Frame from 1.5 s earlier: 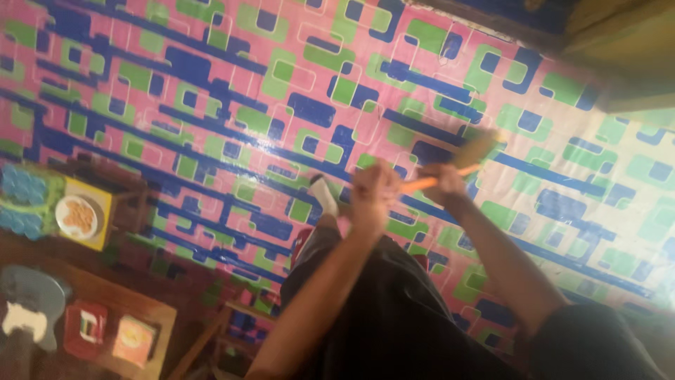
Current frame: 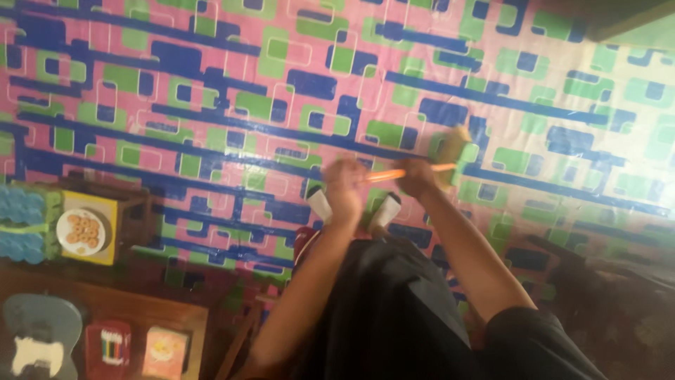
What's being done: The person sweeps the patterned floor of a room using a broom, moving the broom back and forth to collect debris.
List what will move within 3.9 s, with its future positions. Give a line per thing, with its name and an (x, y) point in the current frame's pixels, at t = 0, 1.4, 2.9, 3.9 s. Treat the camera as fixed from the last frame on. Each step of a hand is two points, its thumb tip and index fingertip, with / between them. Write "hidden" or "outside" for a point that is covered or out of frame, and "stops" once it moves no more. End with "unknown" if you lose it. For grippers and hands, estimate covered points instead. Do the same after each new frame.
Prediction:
broom with orange handle and green head: (401, 173) (496, 196) (487, 199) (425, 215)
left hand: (342, 158)/(352, 176) (396, 198)/(402, 207) (381, 217)/(375, 207) (363, 229)/(375, 241)
right hand: (395, 176)/(395, 169) (449, 197)/(452, 193) (434, 197)/(438, 194) (406, 207)/(407, 203)

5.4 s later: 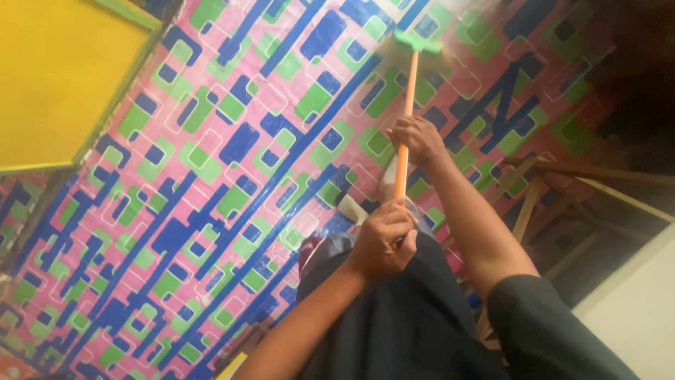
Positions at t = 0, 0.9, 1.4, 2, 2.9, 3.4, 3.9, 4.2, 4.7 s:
broom with orange handle and green head: (407, 118) (397, 172) (394, 136) (338, 222) (342, 194) (357, 250) (339, 205) (356, 208) (339, 260)
left hand: (413, 234)/(410, 236) (436, 297)/(427, 299) (382, 252)/(373, 250) (299, 157)/(313, 194) (323, 213)/(311, 224) (328, 215)/(327, 235) (333, 228)/(317, 247) (370, 273)/(346, 276) (328, 212)/(319, 232)
right hand: (391, 136)/(400, 140) (380, 167)/(383, 182) (381, 169)/(381, 155) (330, 210)/(329, 219) (317, 173)/(322, 180) (343, 240)/(345, 242) (315, 184)/(317, 188) (315, 180)/(318, 186) (319, 254)/(322, 251)

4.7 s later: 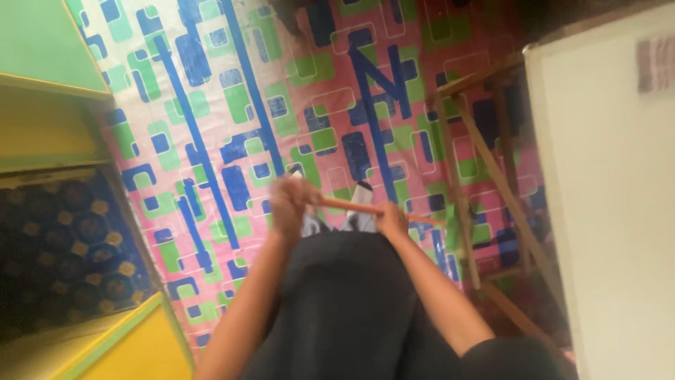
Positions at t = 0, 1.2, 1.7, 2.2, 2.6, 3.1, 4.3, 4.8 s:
broom with orange handle and green head: (374, 210) (376, 188) (268, 127) (364, 181) (358, 191) (268, 178) (320, 175) (470, 87)
left hand: (285, 177)/(291, 203) (295, 143)/(321, 168) (195, 124)/(208, 165) (303, 157)/(311, 162) (321, 173)/(328, 182) (154, 224)/(185, 243) (156, 272)/(219, 273) (363, 148)/(388, 160)
right hand: (373, 212)/(377, 206) (375, 185)/(379, 187) (271, 121)/(282, 126) (364, 182)/(372, 176) (354, 189)/(360, 191) (265, 171)/(280, 168) (322, 162)/(332, 161) (467, 84)/(475, 84)

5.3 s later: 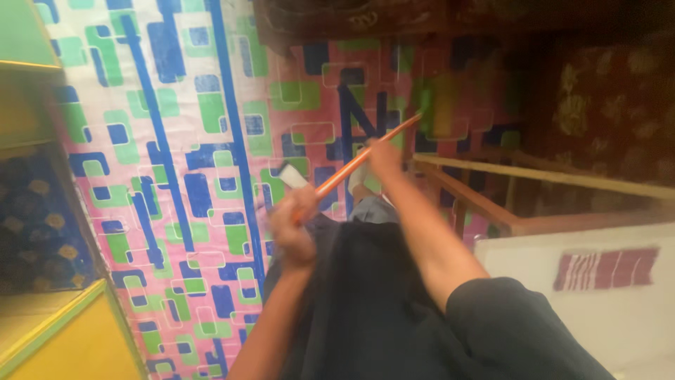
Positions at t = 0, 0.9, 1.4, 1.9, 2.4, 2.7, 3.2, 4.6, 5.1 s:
broom with orange handle and green head: (364, 155) (412, 150) (379, 139) (293, 141) (422, 140) (369, 127) (299, 102) (310, 101) (324, 52)
left hand: (289, 203)/(302, 218) (322, 174)/(338, 187) (311, 176)/(320, 184) (175, 229)/(202, 247) (345, 154)/(359, 168) (291, 152)/(303, 158) (222, 163)/(235, 185) (244, 200)/(251, 219) (327, 126)/(316, 143)
right hand: (362, 152)/(370, 150) (418, 146)/(423, 145) (379, 137)/(383, 140) (297, 144)/(306, 140) (422, 137)/(430, 140) (374, 131)/(379, 133) (303, 114)/(315, 110) (316, 113)/(322, 105) (332, 66)/(344, 65)

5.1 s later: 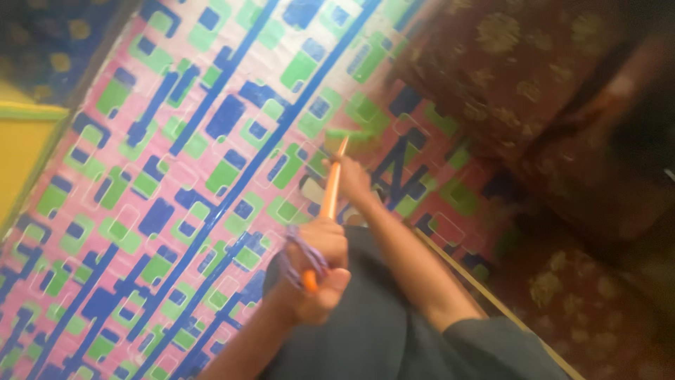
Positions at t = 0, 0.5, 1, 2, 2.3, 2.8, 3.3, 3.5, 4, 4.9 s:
broom with orange handle and green head: (334, 176) (387, 149) (336, 191) (316, 229) outside (298, 231) (270, 254) (212, 335) (289, 203) (229, 305)
left hand: (340, 272)/(323, 271) (403, 280)/(392, 271) (332, 338)/(324, 339) (242, 365)/(262, 357) outside (247, 309)/(263, 313) (231, 355)/(238, 348) outside (238, 306)/(252, 300) outside
right hand: (322, 165)/(329, 167) (377, 145)/(381, 142) (342, 190)/(341, 183) (331, 220)/(325, 218) (289, 353)/(287, 352) (318, 212)/(314, 209) (278, 249)/(279, 243) (229, 344)/(229, 336) (307, 189)/(297, 188) (255, 288)/(250, 288)

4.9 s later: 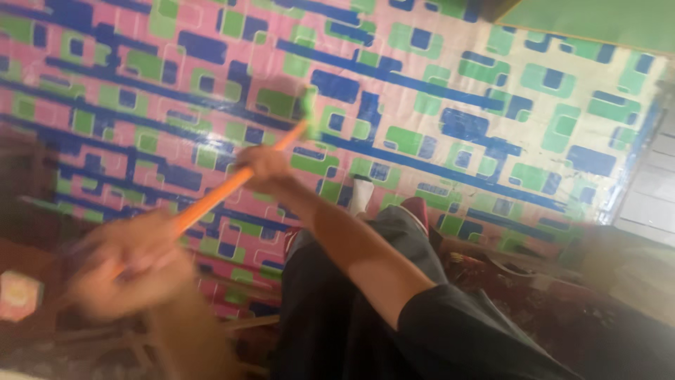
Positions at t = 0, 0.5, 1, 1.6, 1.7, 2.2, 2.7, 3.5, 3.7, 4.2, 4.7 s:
broom with orange handle and green head: (245, 175) (387, 163) (214, 134) (234, 119) (284, 131) (201, 74) (228, 72) (226, 51) (102, 61) (280, 53) (332, 94)
left hand: (90, 263)/(119, 265) (335, 160)/(332, 177) (30, 138)/(18, 142) (133, 120)/(139, 127) (212, 123)/(219, 131) (28, 45)/(40, 56) (92, 42)/(110, 65) (34, 5)/(57, 16) outside outside/(175, 20) (205, 32)/(209, 45)
right hand: (246, 179)/(243, 173) (383, 161)/(385, 153) (217, 141)/(211, 134) (250, 133)/(249, 124) (296, 138)/(298, 124) (211, 87)/(208, 80) (232, 83)/(232, 77) (225, 61)/(224, 53) (119, 80)/(120, 70) (292, 81)/(291, 67) (312, 92)/(315, 90)

